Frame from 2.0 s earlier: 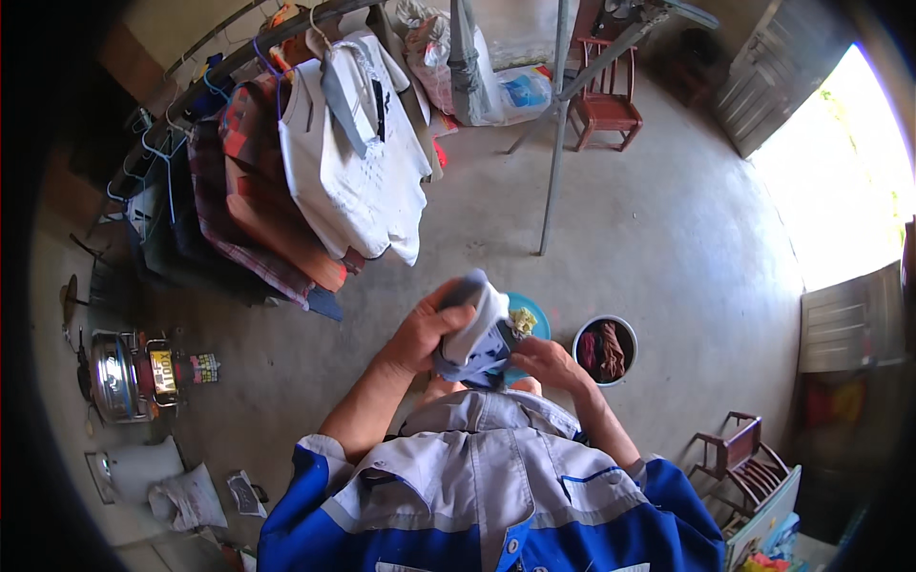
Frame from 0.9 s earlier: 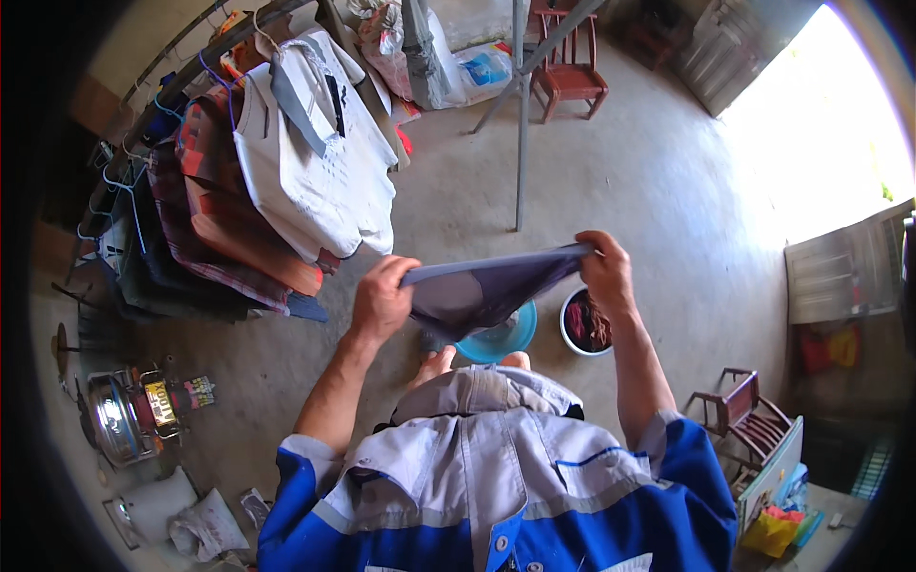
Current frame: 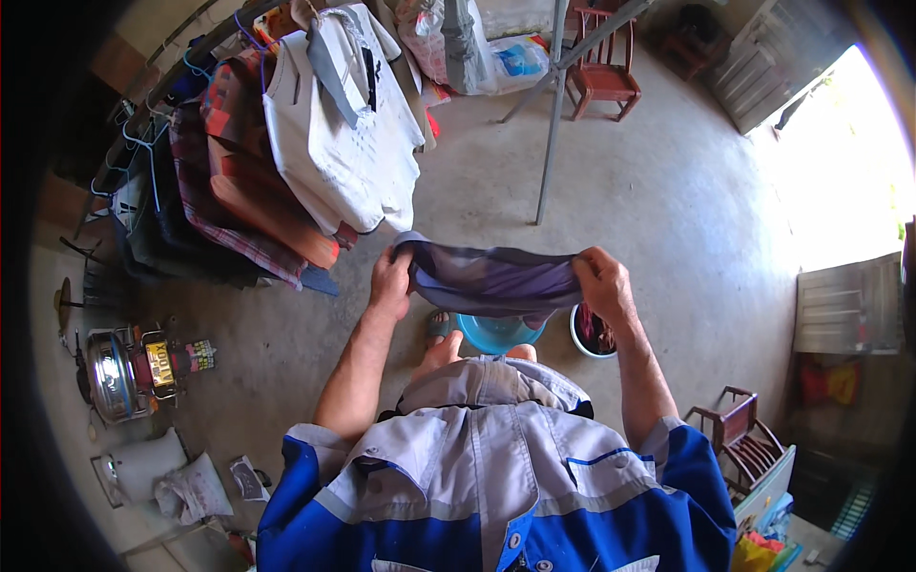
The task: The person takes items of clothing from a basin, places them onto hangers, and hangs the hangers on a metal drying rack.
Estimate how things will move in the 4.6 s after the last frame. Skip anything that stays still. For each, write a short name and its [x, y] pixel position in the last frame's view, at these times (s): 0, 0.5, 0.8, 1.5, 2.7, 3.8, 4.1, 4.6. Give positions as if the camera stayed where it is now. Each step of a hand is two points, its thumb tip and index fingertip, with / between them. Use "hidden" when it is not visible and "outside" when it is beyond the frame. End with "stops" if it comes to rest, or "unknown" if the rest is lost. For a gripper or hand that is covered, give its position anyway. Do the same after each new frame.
purple-blue underwear: [491, 280] [478, 278] [474, 280] [494, 292] [542, 277] [495, 253] [495, 273] [474, 293]
left hand: [405, 248]/[409, 243] [395, 251]/[393, 247] [389, 247]/[395, 241] [491, 288]/[489, 269] [474, 302]/[469, 294] [397, 227]/[400, 215] [403, 241]/[404, 236] [398, 311]/[406, 303]
right hand: [576, 264]/[576, 263] [591, 284]/[587, 280] [578, 294]/[573, 289] [488, 319]/[497, 264] [603, 256]/[601, 240] [596, 271]/[586, 264] [590, 283]/[590, 282] [572, 307]/[565, 297]

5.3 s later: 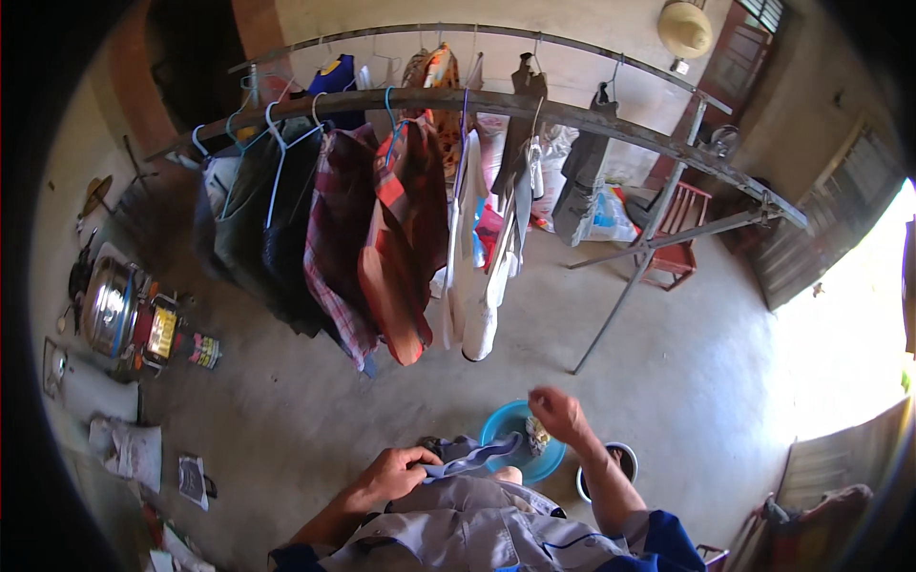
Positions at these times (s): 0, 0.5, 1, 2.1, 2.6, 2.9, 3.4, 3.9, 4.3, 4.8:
purple-blue underwear: [461, 455] [372, 425] [399, 425] [420, 409] [403, 428] [410, 421] [440, 406] [435, 416] [423, 402] [373, 408]
white polo shirt with grey collar on hanger: [495, 265] [503, 242] [569, 254] [696, 217] stops
white sleeveless top on purple hanger: [461, 250] [461, 250] [461, 250] [461, 250] [475, 245] [541, 260] [653, 286] stops
orange striped shirt on teal hanger: [405, 243] [405, 243] [405, 243] [405, 243] [405, 243] [405, 243] [405, 243] [405, 243] [405, 243] [409, 222]
left hand: [422, 474]/[438, 467] [364, 450]/[375, 444] [365, 430]/[373, 425] [393, 429]/[401, 419] [374, 445]/[382, 436] [384, 427]/[388, 424] [401, 417]/[408, 416] [404, 425]/[413, 418] [396, 422]/[403, 413] [355, 427]/[364, 418]
right hand: [535, 405]/[536, 397] [516, 233]/[533, 220] [638, 251]/[641, 244] [560, 250]/[568, 235] [488, 217]/[493, 211] [604, 243]/[607, 234] [697, 257]/[699, 253] [691, 255]/[713, 241] [455, 258]/[467, 237] [425, 186]/[434, 184]

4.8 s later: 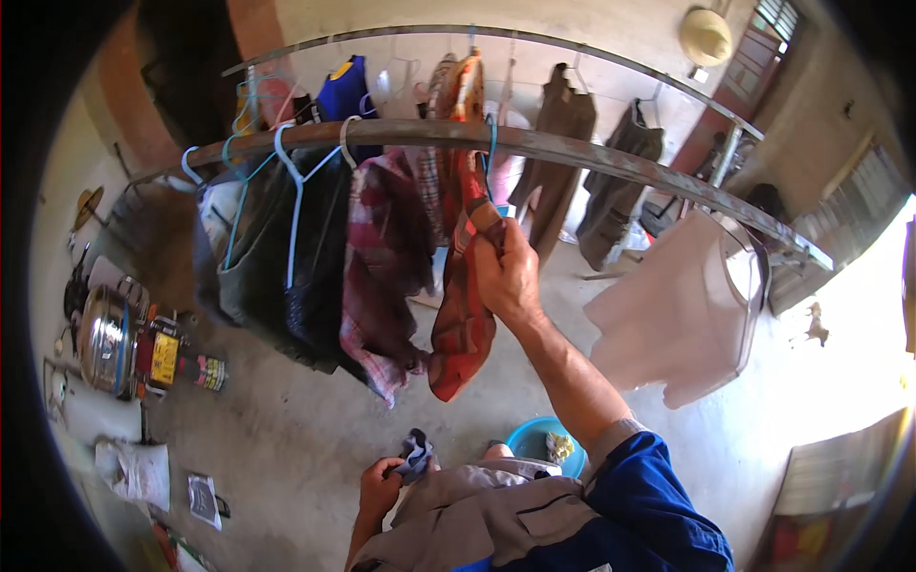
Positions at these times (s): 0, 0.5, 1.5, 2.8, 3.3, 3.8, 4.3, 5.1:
purple-blue underwear: [414, 455] [439, 446] [446, 443] [438, 454] [441, 460] [425, 450] [385, 447] [318, 436]
orange striped shirt on teal hanger: [465, 279] [619, 306] [700, 296] stops
maroon plaid shirt on hanger: [386, 272] [386, 272] [386, 272] [578, 310] [633, 313] [603, 293] stops
left hand: [397, 475]/[404, 464] [406, 460]/[415, 452] [425, 468]/[430, 458] [400, 475]/[409, 466] [413, 472]/[419, 463] [403, 473]/[409, 462] [357, 468]/[362, 457] [299, 458]/[301, 446]
right hand: [486, 240]/[495, 236] [671, 279]/[669, 273] [578, 327]/[586, 305] [619, 281]/[618, 271] [659, 285]/[658, 276] [627, 341]/[641, 324] [436, 384]/[431, 374] [315, 237]/[301, 222]

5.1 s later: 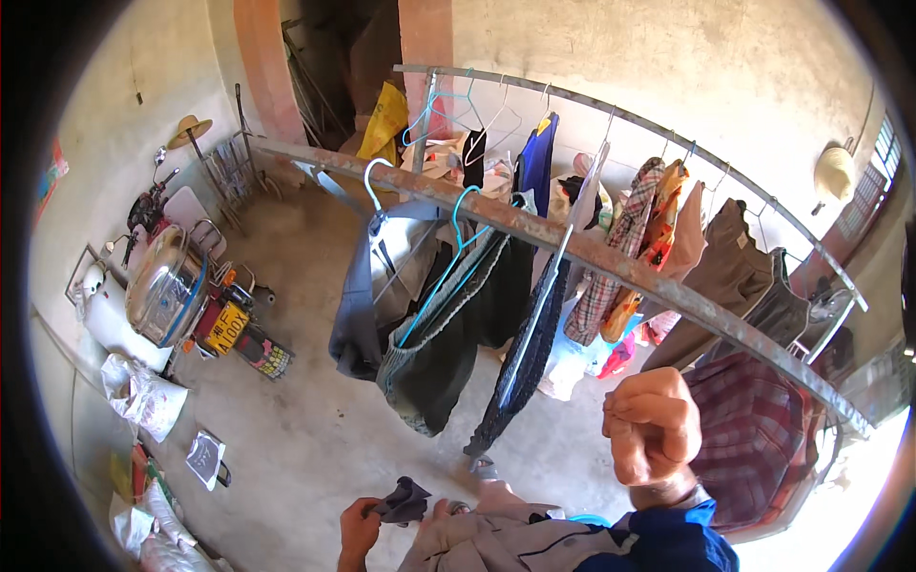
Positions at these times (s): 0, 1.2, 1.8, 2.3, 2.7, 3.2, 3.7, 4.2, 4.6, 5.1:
purple-blue underwear: [404, 500] [335, 455] [359, 435] [349, 442] [359, 436] [355, 438] [349, 466] [394, 485] [460, 562] outside
white wire hanger: [494, 132] [477, 133] [500, 141] [514, 125] [496, 107] [618, 113] [571, 441] [552, 544] [568, 559] [536, 569]
left hand: [375, 515]/[380, 504] [325, 468]/[330, 465] [336, 457]/[341, 452] [338, 459]/[342, 456] [342, 447]/[344, 442] [332, 455]/[339, 448] [335, 456]/[344, 452] [363, 490]/[380, 485] [426, 549]/[446, 545] outside
right hand: [612, 411]/[623, 405] [475, 154]/[479, 150] [488, 160]/[496, 159] [512, 122]/[517, 123] [504, 102]/[504, 103] [629, 73]/[630, 58] [638, 490]/[653, 444] outside [602, 559]/outside [576, 560]/[562, 567]

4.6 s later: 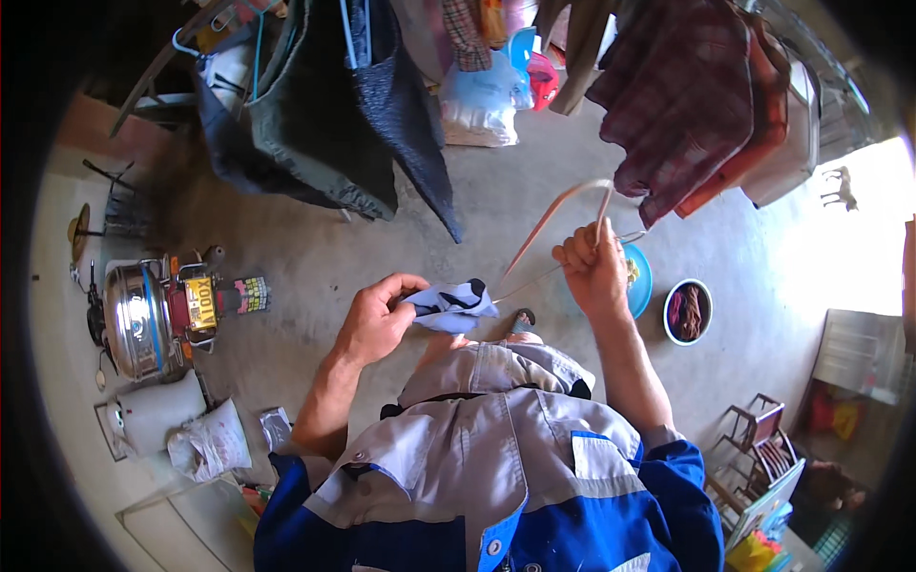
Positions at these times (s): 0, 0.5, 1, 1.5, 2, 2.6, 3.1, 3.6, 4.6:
purple-blue underwear: [452, 305] [481, 304] [459, 300] [470, 286] [486, 273] [489, 283] [512, 255] [517, 244] [497, 161]
white wire hanger: [565, 236] [543, 276] [485, 290] [505, 276] [509, 272] [538, 256] [522, 232] [517, 199] [513, 108]
left hand: [407, 308]/[425, 290] [454, 321]/[476, 302] [410, 312]/[427, 290] [392, 283]/[399, 260] [414, 274]/[418, 259] [434, 297]/[433, 293] [421, 283]/[422, 275] [418, 275]/[419, 269] [430, 299]/[426, 282]
right hand: [606, 221]/[597, 249] [585, 247]/[576, 264] [538, 259]/[534, 275] [571, 247]/[576, 257] [571, 249]/[579, 256] [521, 243]/[534, 244] [639, 212]/[649, 200] [596, 192]/[603, 175] [496, 150]/[487, 139]

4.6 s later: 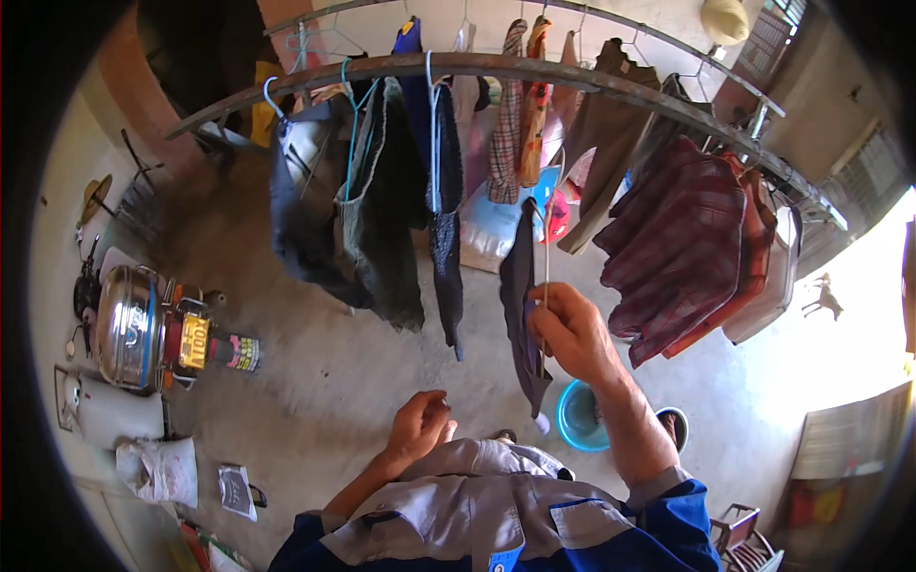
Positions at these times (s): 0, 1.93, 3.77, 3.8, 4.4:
purple-blue underwear: [521, 303] [469, 206] hidden hidden hidden
white wire hanger: [547, 265] [451, 122] hidden hidden hidden
yellow patterned cloth: [611, 400] [611, 400] [611, 400] [611, 400] [586, 403]
left hand: [447, 414]/[445, 399] [466, 431]/[463, 421] [539, 450]/[542, 429] [538, 448]/[543, 426] [546, 430]/[553, 406]
right hand: [540, 310]/[532, 298] [539, 526]/[541, 526] [603, 465]/[603, 463] [601, 459]/[603, 457] [580, 411]/[581, 411]

